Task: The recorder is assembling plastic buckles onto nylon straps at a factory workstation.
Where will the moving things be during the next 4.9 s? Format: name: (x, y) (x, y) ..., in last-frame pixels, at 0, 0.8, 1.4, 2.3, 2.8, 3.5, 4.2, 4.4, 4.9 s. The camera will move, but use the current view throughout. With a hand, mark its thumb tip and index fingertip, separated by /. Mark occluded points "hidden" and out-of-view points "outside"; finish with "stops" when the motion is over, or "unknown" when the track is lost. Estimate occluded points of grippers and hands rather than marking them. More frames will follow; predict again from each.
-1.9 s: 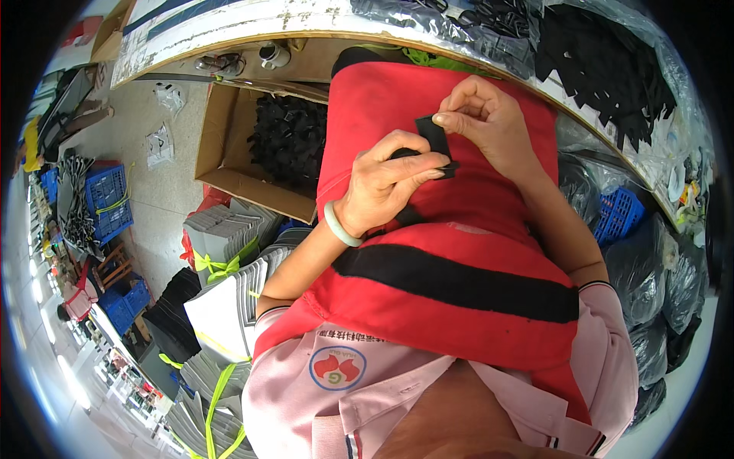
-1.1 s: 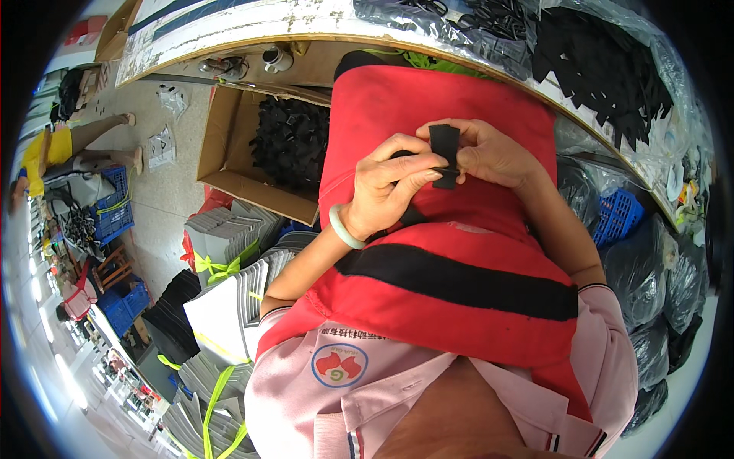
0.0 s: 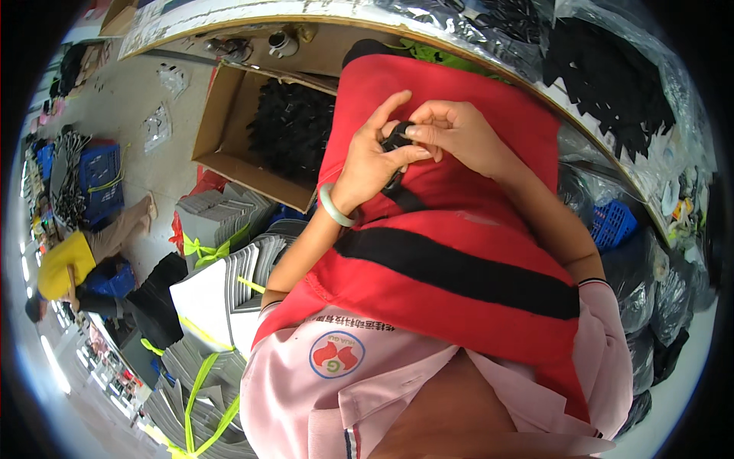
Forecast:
black plastic buckle: (401, 133) (422, 104) (456, 103) (450, 102) (448, 103) (448, 115) (441, 106) (446, 113) (449, 113)
black nylon strap: hidden (568, 70) (483, 147) (478, 139) (473, 141) (464, 129) (457, 118) (453, 129) (450, 127)
bunch of black plastic buckles: (391, 174) (411, 147) (437, 148) (425, 124) (425, 125) (423, 137) (421, 149) stops
left hand: (427, 155)/(408, 96) (430, 116)/(436, 115) (460, 120)/(464, 125) (445, 118)/(447, 111) (442, 119)/(444, 109) (439, 124)/(442, 117) (437, 107)/(443, 108) (438, 119)/(440, 112) (440, 119)/(441, 110)
right hand: (414, 132)/(410, 136) (569, 69)/(571, 63) (473, 118)/(466, 129) (468, 111)/(462, 120) (464, 110)/(459, 120) (466, 107)/(454, 107) (470, 126)/(471, 131) (459, 133)/(464, 144) (452, 126)/(456, 140)

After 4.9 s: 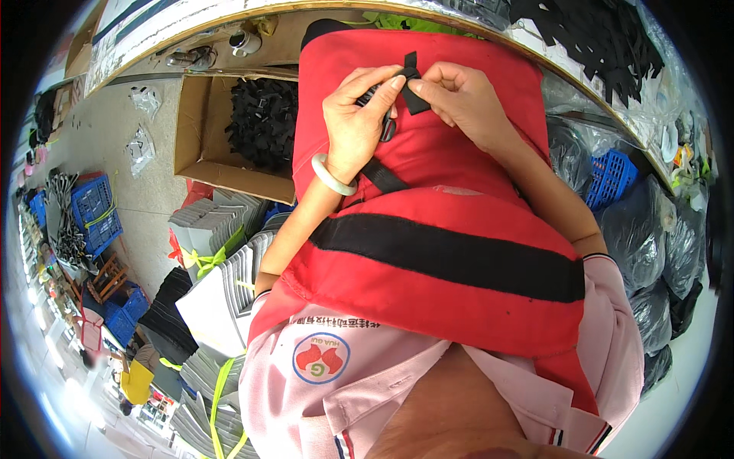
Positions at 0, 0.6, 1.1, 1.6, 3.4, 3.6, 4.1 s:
black plastic buckle: (409, 76) (407, 94) (410, 100) hidden hidden hidden hidden
black nylon strap: (414, 90) (408, 106) (411, 107) hidden hidden hidden hidden
black plastic buckle: hidden hidden hidden hidden (433, 74) (450, 56) (495, 109)
black nylon strap: hidden hidden hidden hidden outside (590, 4) (482, 74)
bunch of black plastic buckles: (385, 124) (375, 135) (377, 139) hidden (406, 106) (419, 88) (444, 127)
left hand: (400, 84)/(401, 74) (396, 103)/(399, 93) (399, 108)/(400, 99) (282, 130)/(266, 105) (416, 65)/(437, 80) (440, 49)/(457, 63) (484, 103)/(490, 109)
right hand: (416, 89)/(424, 102) (419, 84)/(415, 88) (417, 81)/(421, 83) (362, 112)/(356, 112) unknown

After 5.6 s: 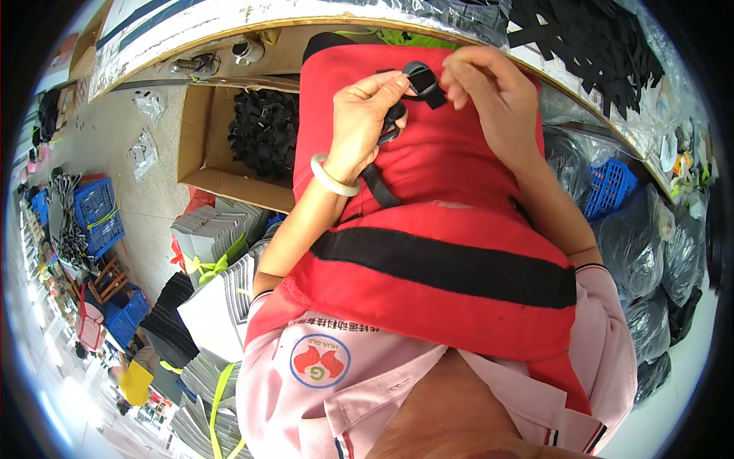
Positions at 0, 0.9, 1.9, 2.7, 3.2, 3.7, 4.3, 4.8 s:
black plastic buckle: (419, 78) (420, 83) (419, 128) (354, 124) hidden hidden hidden hidden
black nylon strap: (432, 95) (429, 107) (420, 141) (370, 121) hidden hidden hidden hidden
black nylon strap: (385, 76) (378, 72) (387, 105) (363, 72) (390, 90) (393, 118) (410, 92) (413, 130)
black plastic buckle: hidden hidden hidden hidden hidden (374, 132) (364, 92) (388, 99)
bunch of black plastic buckles: (391, 122) (387, 119) (385, 154) (353, 165) (345, 142) (351, 136) (359, 129) (359, 126)
left hand: (402, 81)/(409, 77) (412, 97)/(409, 83) (406, 137)/(409, 125) (364, 130)/(368, 123) (335, 108)/(358, 101) (404, 138)/(379, 82) (352, 96)/(372, 99) (386, 116)/(386, 104)
right hand: (453, 73)/(442, 66) (432, 93)/(435, 106) (426, 109)/(426, 115) (378, 55)/(378, 44) (396, 72)/(389, 79) (389, 125)/(391, 122) (407, 86)/(405, 96) (402, 95)/(399, 112)

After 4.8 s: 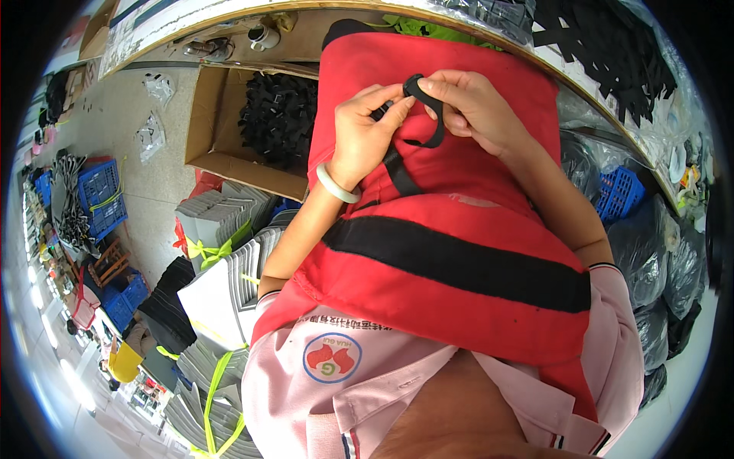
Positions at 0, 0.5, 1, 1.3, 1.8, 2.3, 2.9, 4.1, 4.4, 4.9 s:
black nylon strap: (437, 118) (426, 117) (435, 74) (431, 104) (423, 126) (424, 121) hidden hidden hidden hidden
black plastic buckle: (413, 86) (411, 82) (412, 76) (420, 76) (425, 111) (426, 115) hidden hidden hidden hidden
black plastic buckle: hidden hidden hidden hidden hidden hidden hidden (431, 75) (448, 70) (450, 66)
black nylon strap: hidden hidden hidden hidden hidden hidden hidden (539, 49) (581, 38) (489, 121)
bunch of black plastic buckles: (382, 111) (389, 116) (394, 111) (391, 107) (393, 137) (392, 139) hidden (417, 106) (430, 103) (416, 86)
left hand: (410, 103)/(410, 91) (397, 83)/(409, 84) (407, 80)/(412, 79) (411, 85)/(412, 78) (411, 116)/(417, 106) (412, 119)/(419, 111) (282, 119)/(285, 105) (425, 75)/(434, 86) (440, 69)/(448, 82) (447, 80)/(450, 71)
right hand: (428, 82)/(423, 99) (425, 81)/(420, 77) (448, 71)/(442, 74) (434, 89)/(438, 99) (433, 103)/(430, 112) (435, 91)/(435, 90) (378, 117)/(371, 110) (540, 63)/(540, 49) (585, 43)/(580, 33) (470, 70)/(460, 80)

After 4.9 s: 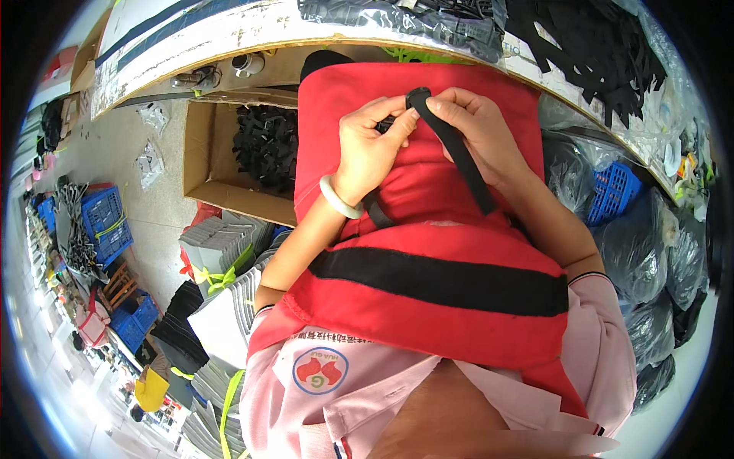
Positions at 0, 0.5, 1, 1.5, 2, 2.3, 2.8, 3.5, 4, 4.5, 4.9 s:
black plastic buckle: (419, 99) (416, 97) (410, 109) (405, 104) (410, 109) (424, 138) (399, 143) hidden hidden hidden hidden
black nylon strap: (459, 155) (464, 137) (444, 146) (423, 125) (409, 107) (415, 114) (392, 128) hidden hidden hidden hidden
black plastic buckle: hidden hidden hidden hidden hidden hidden hidden (342, 133) (386, 114) (361, 118) (374, 130)
black nylon strap: hidden hidden hidden hidden hidden hidden hidden (519, 14) (447, 150) (440, 145) (435, 160)
bunch of black plastic buckles: (385, 124) (388, 126) (385, 144) (389, 137) (381, 142) (372, 145) (357, 150) (339, 156) (382, 151) (359, 146) (367, 155)
left hand: (416, 114)/(419, 103) (412, 115)/(411, 102) (398, 108)/(412, 109) (401, 102)/(407, 97) (412, 133)/(415, 118) (415, 146)/(422, 136) (390, 166)/(399, 160) (345, 144)/(350, 113) (388, 115)/(401, 114) (357, 115)/(373, 101) (366, 127)/(388, 116)
right hand: (437, 104)/(428, 115) (438, 93)/(430, 105) (425, 108)/(415, 110) (428, 111)/(427, 114) (432, 101)/(421, 102) (428, 108)/(423, 106) (404, 126)/(404, 121) outside (418, 115)/(407, 95) (407, 113)/(405, 118) (395, 136)/(397, 155)

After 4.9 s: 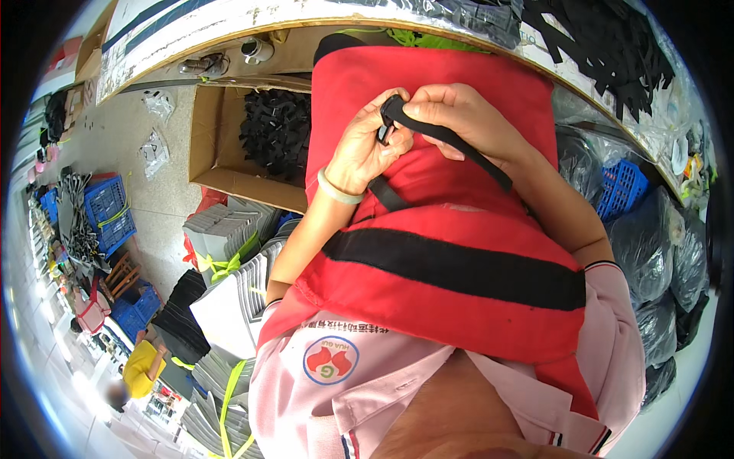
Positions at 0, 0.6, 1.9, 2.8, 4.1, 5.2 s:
black plastic buckle: (391, 108) (403, 113) (408, 91) (326, 146) hidden hidden
black nylon strap: (453, 138) (442, 125) (403, 90) (344, 131) hidden hidden
black nylon strap: hidden hidden hidden hidden (450, 130) (424, 131)
left hand: (383, 104)/(405, 95) (401, 98)/(415, 94) (399, 104)/(399, 92) (299, 145)/(297, 123) (394, 108)/(406, 107) (386, 96)/(403, 99)
right hand: (413, 113)/(414, 132) (409, 94)/(394, 95) (423, 80)/(418, 88) (442, 85)/(439, 78) (426, 104)/(422, 118) (415, 102)/(416, 94)

